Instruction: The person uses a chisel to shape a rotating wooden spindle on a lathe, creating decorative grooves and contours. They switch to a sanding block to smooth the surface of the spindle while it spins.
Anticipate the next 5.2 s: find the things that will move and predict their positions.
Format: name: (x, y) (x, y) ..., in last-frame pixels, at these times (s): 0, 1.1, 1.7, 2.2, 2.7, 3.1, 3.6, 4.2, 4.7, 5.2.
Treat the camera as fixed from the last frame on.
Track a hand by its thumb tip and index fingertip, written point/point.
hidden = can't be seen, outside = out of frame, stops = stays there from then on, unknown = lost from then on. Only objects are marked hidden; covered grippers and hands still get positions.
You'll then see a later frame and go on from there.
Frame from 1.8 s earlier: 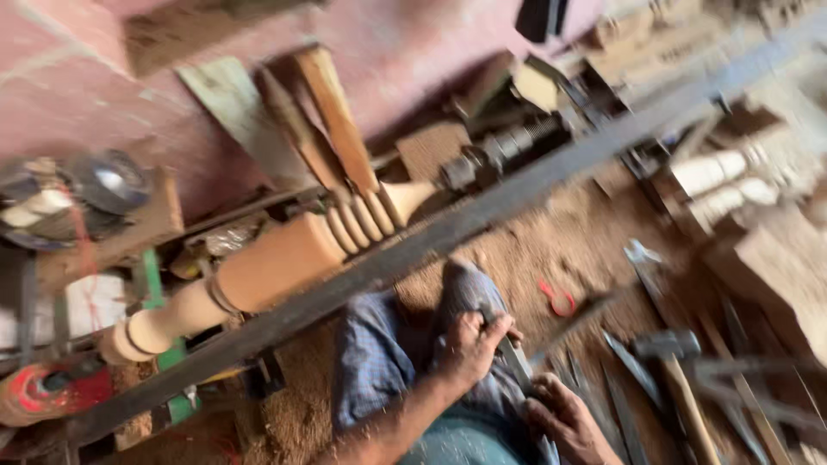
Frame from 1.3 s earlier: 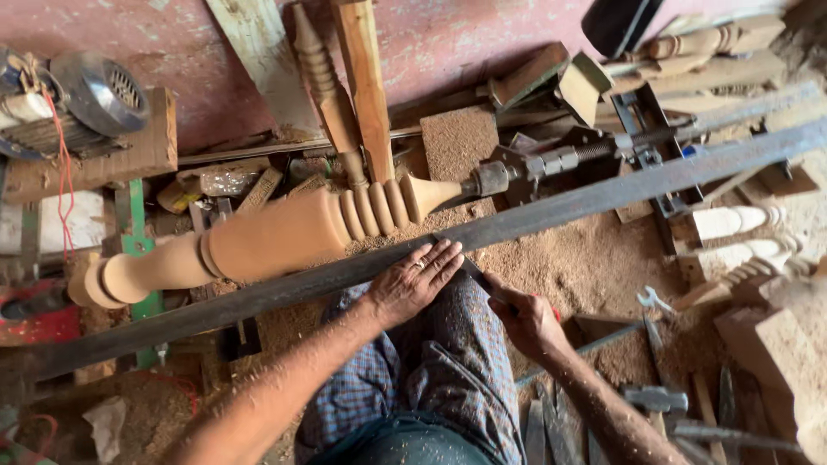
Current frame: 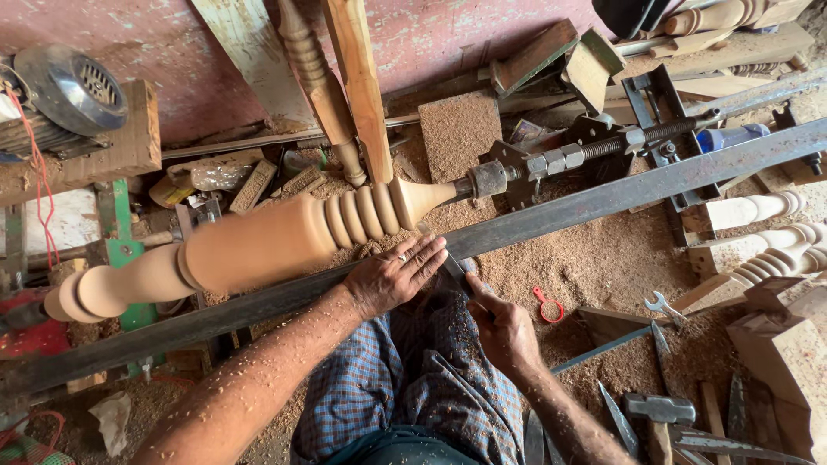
right hand: (471, 304)/(470, 277) (486, 300)/(482, 277) (495, 288)/(486, 265) (480, 305)/(478, 283) (486, 298)/(480, 276) (491, 291)/(480, 268) (475, 306)/(471, 280) (458, 313)/(459, 288) (473, 304)/(467, 278) (461, 313)/(461, 285)

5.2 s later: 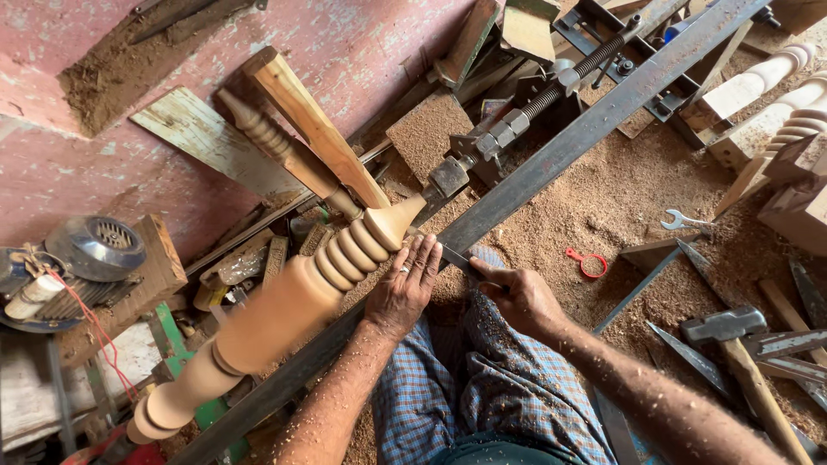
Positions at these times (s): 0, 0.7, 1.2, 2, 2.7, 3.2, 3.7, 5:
flat steel chisel: (460, 262) (458, 271) (468, 263) (475, 247) (478, 251) (475, 246) (481, 233) (481, 237)
left hand: (425, 275)/(434, 243) (425, 272)/(436, 241) (425, 263)/(443, 236) (441, 259)/(446, 229) (449, 256)/(448, 224) (441, 252)/(451, 221) stops
right hand: (482, 290)/(472, 265) (469, 300)/(470, 270) (487, 282)/(478, 263) (501, 269)/(496, 246) (492, 272)/(490, 248) (490, 270)/(487, 247) (508, 247)/(495, 227) (506, 252)/(496, 230)

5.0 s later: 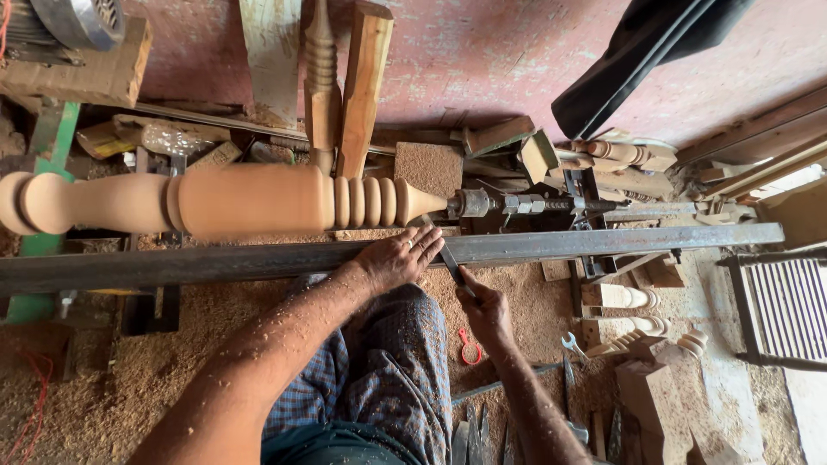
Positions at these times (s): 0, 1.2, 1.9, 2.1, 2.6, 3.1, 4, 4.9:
flat steel chisel: (452, 267) (453, 267) (444, 277) (442, 273) (436, 272) (438, 267) (436, 272) (440, 267)
left hand: (419, 256)/(439, 239) (414, 257)/(436, 239) (416, 257)/(438, 242) (416, 256)/(440, 240) (408, 258)/(440, 238) (408, 250)/(436, 234) (403, 261)/(442, 240) (410, 256)/(436, 238)
right hand: (460, 292)/(462, 272) (462, 294)/(462, 273) (447, 301)/(453, 282) (441, 299)/(450, 280) (428, 297)/(440, 281) (441, 292)/(441, 273) (428, 295)/(437, 278) (441, 297)/(445, 272)

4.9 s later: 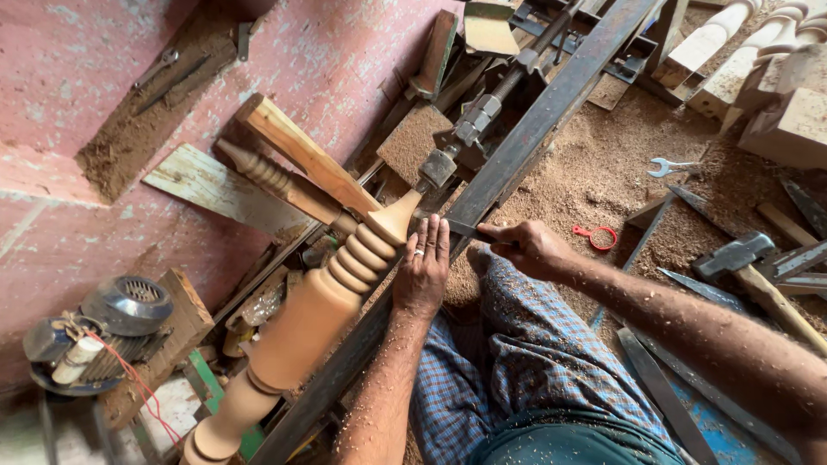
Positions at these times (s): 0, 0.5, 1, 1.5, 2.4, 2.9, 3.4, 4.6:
flat steel chisel: (468, 231) (471, 225) (469, 232) (475, 234) (487, 227) (488, 222) (489, 214) (482, 223)
left hand: (439, 250)/(439, 219) (436, 247)/(439, 219) (437, 249)/(439, 220) (440, 248)/(448, 216) (450, 238)/(456, 209) (450, 233)/(454, 205) (453, 235)/(453, 208) (441, 236)/(448, 211)
right hand: (494, 249)/(477, 228) (500, 238)/(480, 222) (498, 251)/(483, 235) (499, 250)/(484, 231) (509, 240)/(497, 222) (511, 235)/(497, 218) (513, 220)/(494, 204) (506, 232)/(492, 218)

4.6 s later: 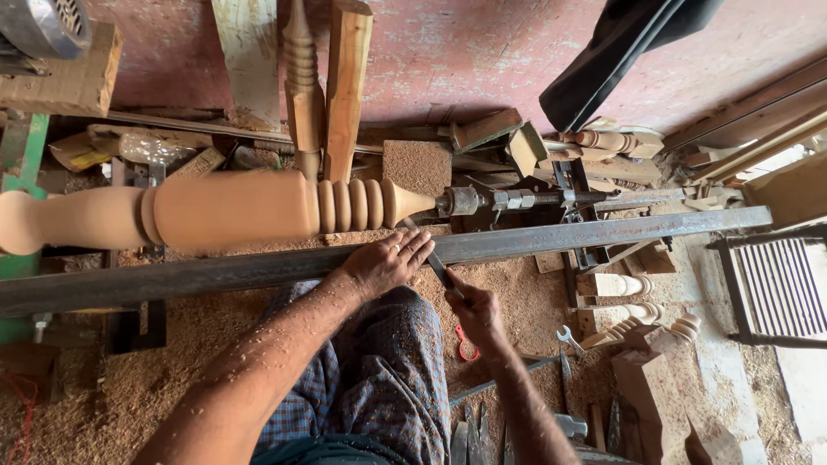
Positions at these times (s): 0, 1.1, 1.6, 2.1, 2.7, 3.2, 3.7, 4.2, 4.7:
flat steel chisel: (441, 271) (432, 268) (425, 271) (426, 270) (425, 283) stops
left hand: (406, 250)/(430, 239) (403, 263)/(419, 238) (399, 252)/(424, 238) (392, 258)/(417, 243) (389, 266)/(415, 255) (392, 266)/(416, 249) stops
right hand: (450, 293)/(447, 275) (439, 293)/(438, 269) (425, 299)/(429, 277) (437, 297)/(432, 274) (432, 308)/(430, 285) (429, 308)/(429, 286) (423, 309)/(425, 286) (419, 308)/(427, 281) (425, 311)/(427, 291)

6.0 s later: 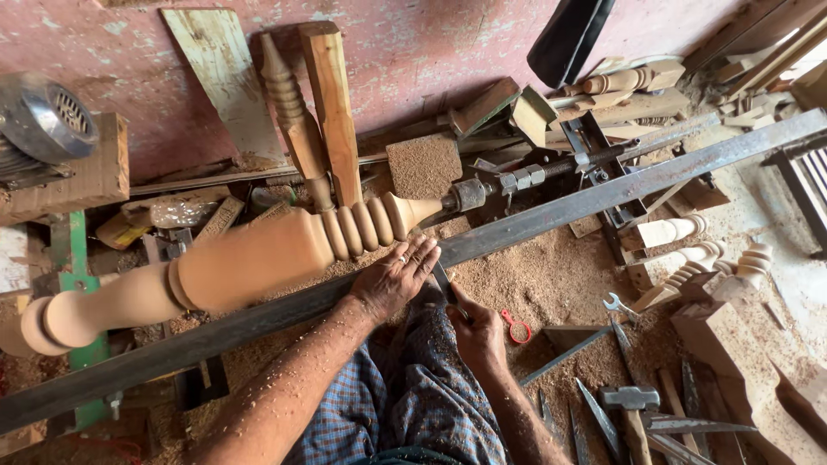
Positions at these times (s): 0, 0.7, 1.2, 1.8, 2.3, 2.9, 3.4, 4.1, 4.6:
right hand: (450, 311)/(455, 288) (456, 307)/(457, 288) (465, 293)/(463, 271) (449, 307)/(449, 291) (455, 297)/(452, 275) (460, 295)/(452, 271) (459, 298)/(450, 276) (446, 314)/(444, 288) (441, 315)/(439, 288)

